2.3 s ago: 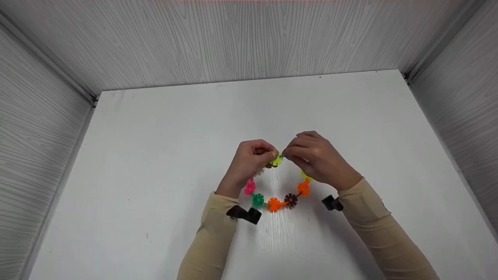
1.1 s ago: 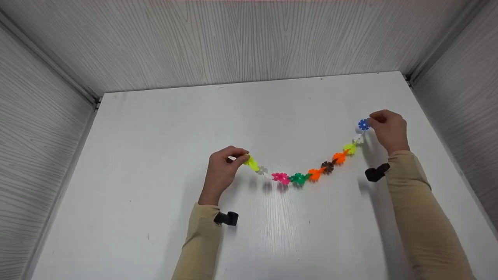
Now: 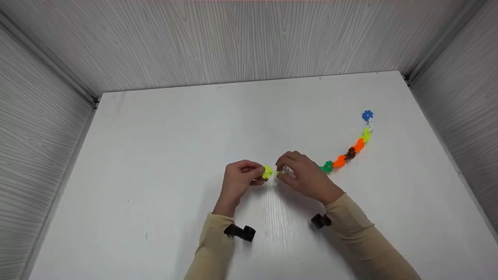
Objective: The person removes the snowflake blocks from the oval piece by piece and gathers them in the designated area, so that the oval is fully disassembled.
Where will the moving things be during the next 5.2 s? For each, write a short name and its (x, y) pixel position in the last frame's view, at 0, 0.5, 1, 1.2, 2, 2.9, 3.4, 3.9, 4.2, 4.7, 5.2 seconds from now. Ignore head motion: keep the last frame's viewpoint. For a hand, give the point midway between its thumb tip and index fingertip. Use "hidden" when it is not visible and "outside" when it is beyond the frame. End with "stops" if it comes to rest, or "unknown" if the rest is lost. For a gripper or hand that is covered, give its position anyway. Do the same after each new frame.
multicolored chain of snowflake blocks: (339, 162) (347, 159) (346, 160) (347, 160) (347, 160) (353, 157) (353, 157) (353, 157) (353, 157) (354, 158) (356, 168)
neon yellow snowflake block: (267, 172) (276, 174) (277, 173) (276, 174) (276, 172) (223, 137) (218, 136) stops
neon yellow snowflake block: (275, 173) (285, 174) (286, 173) (285, 173) (285, 171) (293, 168) (293, 168) (293, 169) (294, 167) (292, 171) (291, 175)
left hand: (260, 165) (269, 166) (271, 165) (271, 166) (270, 164) (218, 133) (212, 132) (211, 131) (211, 130) (257, 147) (287, 167)
right hand: (275, 169) (280, 172) (281, 171) (281, 171) (281, 170) (288, 166) stops

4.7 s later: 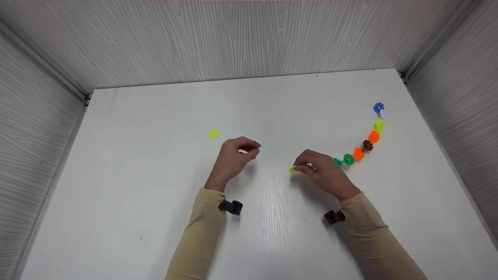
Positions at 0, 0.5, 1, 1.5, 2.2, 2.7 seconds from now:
multicolored chain of snowflake blocks: (359, 154) (361, 165) (351, 161) stops
neon yellow snowflake block: (293, 170) (292, 173) (284, 165) (287, 168) (285, 168) (283, 168)
left hand: (255, 144) (288, 165) (278, 159) stops

